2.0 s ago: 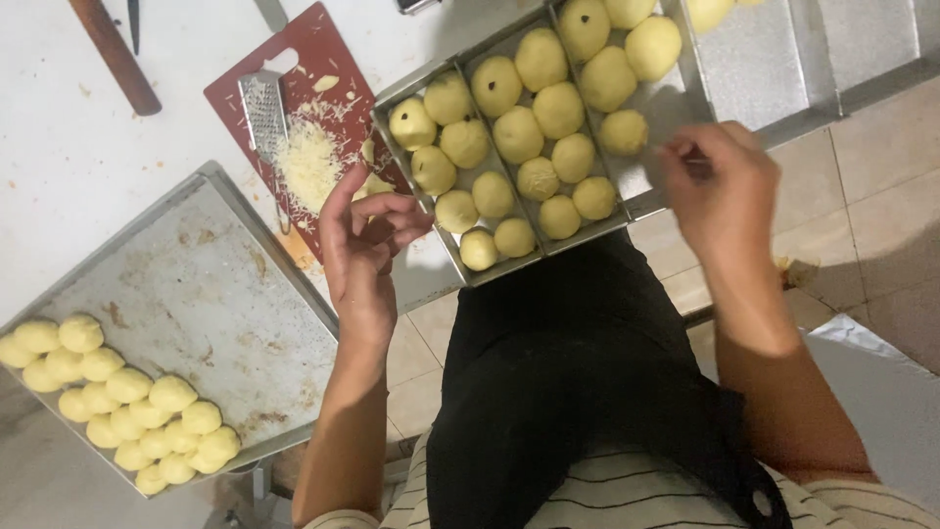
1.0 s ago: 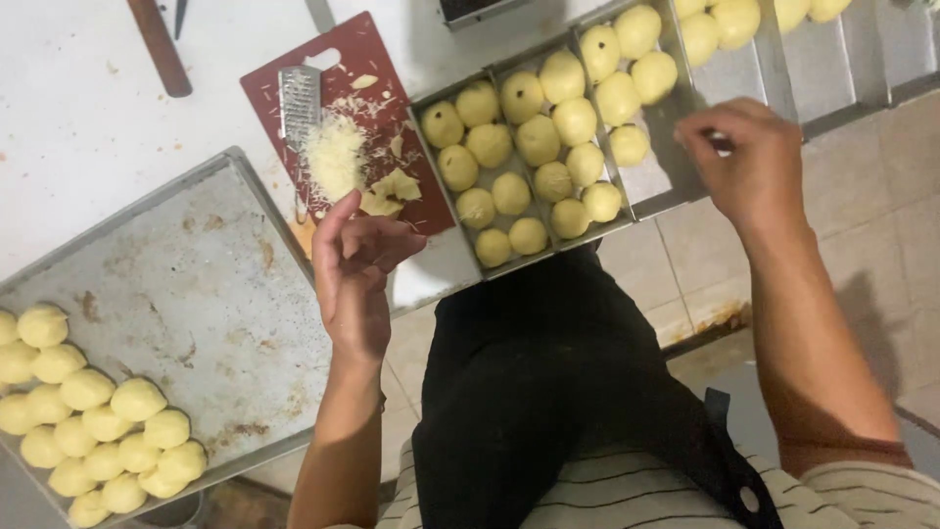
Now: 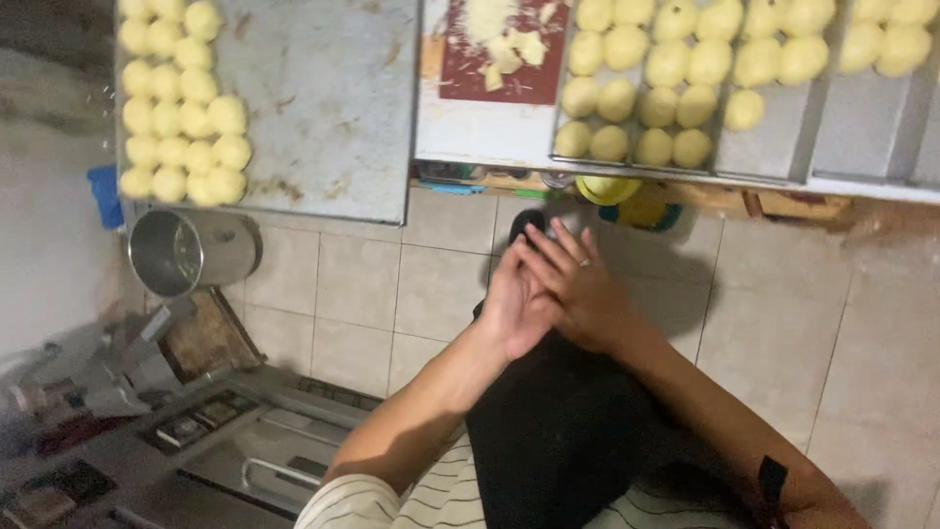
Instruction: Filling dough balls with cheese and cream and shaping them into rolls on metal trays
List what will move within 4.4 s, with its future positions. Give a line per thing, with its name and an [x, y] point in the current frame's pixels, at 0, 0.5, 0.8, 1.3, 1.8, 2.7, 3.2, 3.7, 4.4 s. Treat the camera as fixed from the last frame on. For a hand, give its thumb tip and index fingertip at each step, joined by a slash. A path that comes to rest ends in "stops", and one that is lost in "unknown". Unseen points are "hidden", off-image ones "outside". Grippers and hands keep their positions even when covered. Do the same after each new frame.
left hand: [519, 224]/[555, 229] [368, 287]/[373, 263] [294, 230]/[309, 218] [261, 191]/[272, 178] [270, 174]/[281, 163] [398, 282]/[399, 269] [413, 314]/[409, 295] [415, 315]/[403, 297] [370, 275]/[368, 256]
right hand: [533, 293]/[523, 237] [548, 246]/[539, 227] [533, 33]/[532, 29] [520, 6]/[508, 16] outside [774, 104]/[788, 103] [755, 114]/[756, 113] [760, 101]/[763, 107] [464, 55]/[455, 71]

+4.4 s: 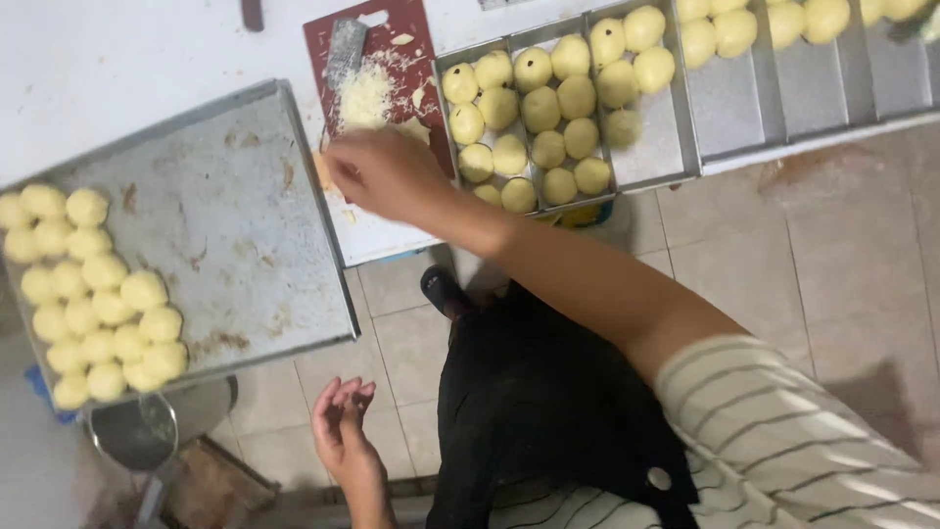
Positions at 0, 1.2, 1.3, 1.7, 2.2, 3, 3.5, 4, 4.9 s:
yellow dough ball: [143, 289] [143, 289] [143, 289] [143, 289] [143, 289] [148, 295] [125, 273] [80, 307] [281, 312]
left hand: [343, 404]/[335, 384] [406, 195]/[394, 132] [436, 165]/[396, 122] [312, 338]/[272, 311] [111, 479]/[107, 462] [44, 426]/[49, 414] [87, 351]/[103, 335] [88, 310]/[129, 295] [279, 349]/[285, 306]
right hand: [354, 168]/[350, 187] [491, 149]/[496, 129] [472, 96]/[467, 72] [358, 131]/[357, 128] [166, 251]/[166, 247] [124, 298]/[145, 270] [124, 275]/[113, 258] [102, 344]/[34, 349] [271, 293]/[275, 276]

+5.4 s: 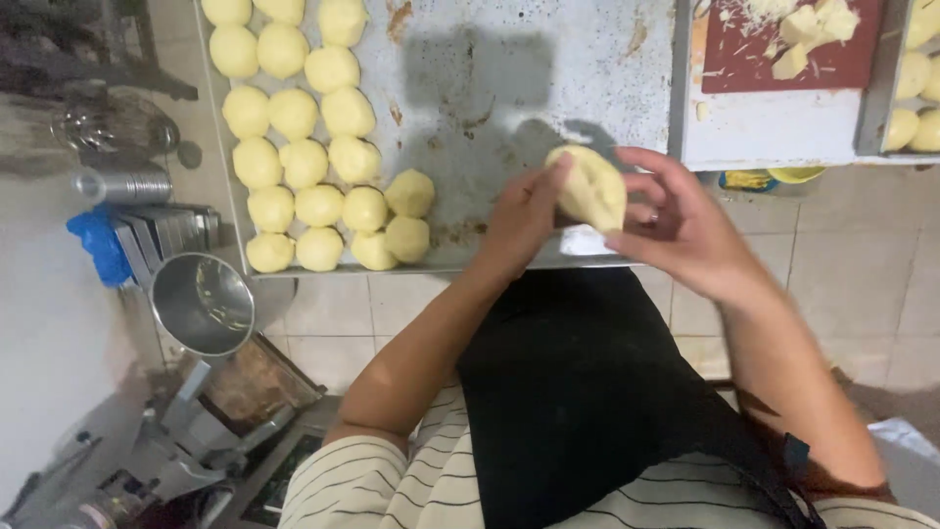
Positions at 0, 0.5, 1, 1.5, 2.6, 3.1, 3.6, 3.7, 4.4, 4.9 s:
yellow dough ball: [589, 187] [614, 196] [678, 222] [809, 244] [740, 269] [644, 212] [765, 167] [868, 184] outside outside
left hand: [568, 169]/[582, 191] [607, 214]/[615, 193] [672, 234]/[672, 218] [788, 227]/[760, 175] [739, 292]/[762, 256] [686, 216]/[676, 197] [832, 182]/[804, 164] outside/[906, 176] outside outside
right hand: [613, 242]/[619, 154] [633, 213]/[626, 153] [696, 200]/[679, 174] [841, 227]/[811, 204] [785, 229]/[717, 199] [780, 180]/[763, 176] outside outside unknown

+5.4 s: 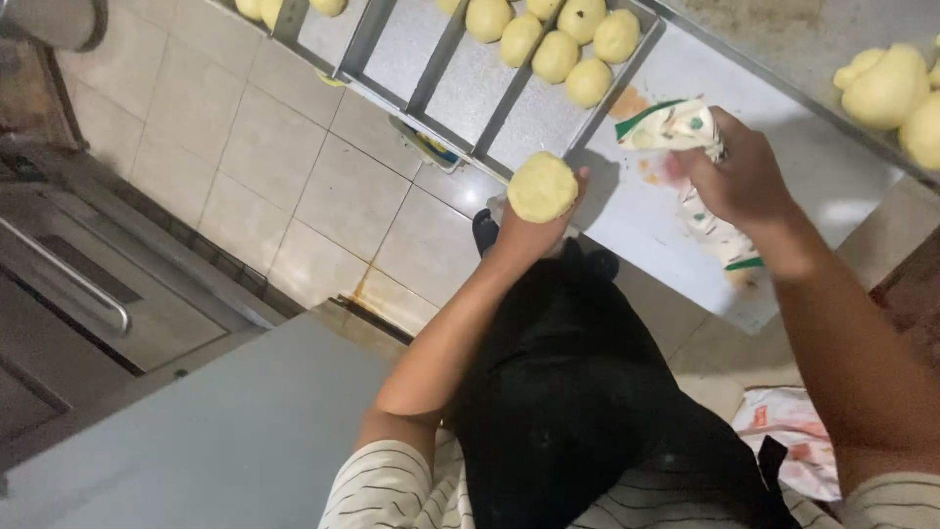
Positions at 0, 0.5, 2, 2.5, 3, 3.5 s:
yellow dough ball: [542, 188] [595, 175] [642, 173] [642, 168] [637, 164] [631, 163]
white and green cream pouch: [670, 128] [677, 155] [704, 161] [710, 170] [703, 161] [671, 157]
left hand: [585, 185]/[574, 187] [636, 171]/[629, 157] [684, 178]/[657, 180] [680, 174]/[660, 174] [674, 174]/[652, 167] [669, 168]/[632, 173]
right hand: [678, 150]/[671, 135] [693, 178]/[684, 127] [688, 152]/[706, 146] [686, 156]/[703, 160] [670, 179]/[682, 145] [659, 155]/[663, 147]

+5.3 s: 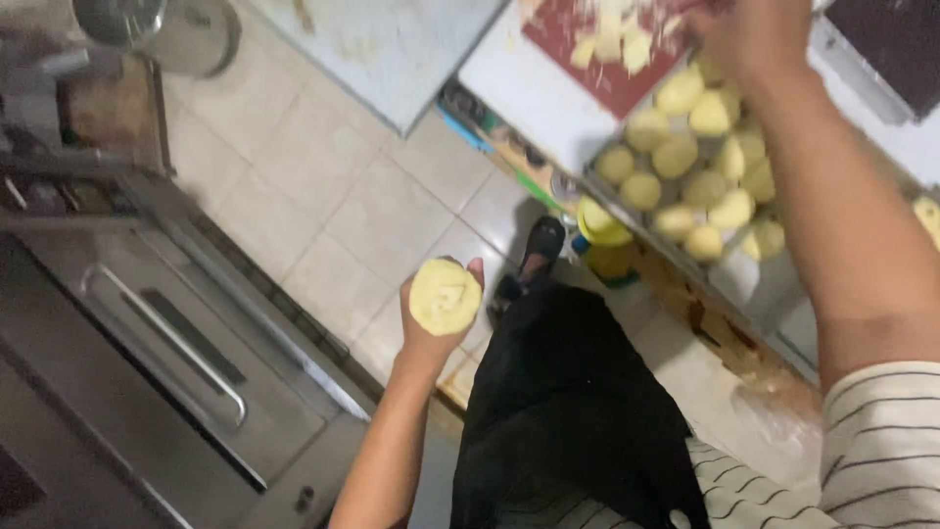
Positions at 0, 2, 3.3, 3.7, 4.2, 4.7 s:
yellow dough ball: [444, 297] [600, 40] outside outside outside outside
left hand: [478, 262]/[458, 294] [609, 68]/[604, 50] outside outside [553, 17]/[537, 14] [612, 24]/[606, 1]
right hand: [684, 12]/[694, 6] outside [637, 8]/outside [643, 18]/[647, 29] [647, 19]/[648, 14] outside

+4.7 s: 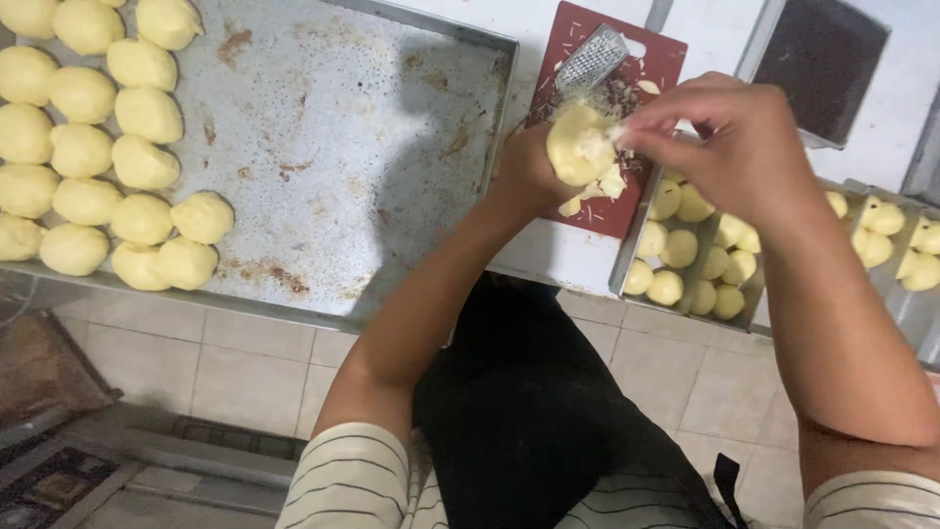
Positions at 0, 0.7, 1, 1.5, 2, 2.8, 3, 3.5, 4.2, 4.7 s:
yellow dough ball: [580, 144] [574, 149] [508, 144] [508, 154] [585, 145] [528, 138] [523, 144] [520, 146] [524, 149] [555, 142]
left hand: [593, 173]/[576, 154] [590, 183]/[561, 133] [533, 162]/[513, 164] [534, 172]/[520, 171] [609, 171]/[588, 145] [545, 159]/[532, 155] [546, 162]/[535, 150] [547, 165]/[536, 155] [553, 169]/[539, 161] [569, 171]/[556, 122]
right hand: [622, 140]/[628, 125] [648, 127]/[653, 118] [613, 156]/[624, 132] [597, 146]/[597, 145] [605, 155]/[612, 138] [660, 128]/[659, 122] [652, 126]/[654, 108] [628, 108]/[623, 104] [608, 106]/[610, 95] [636, 99]/[639, 90]

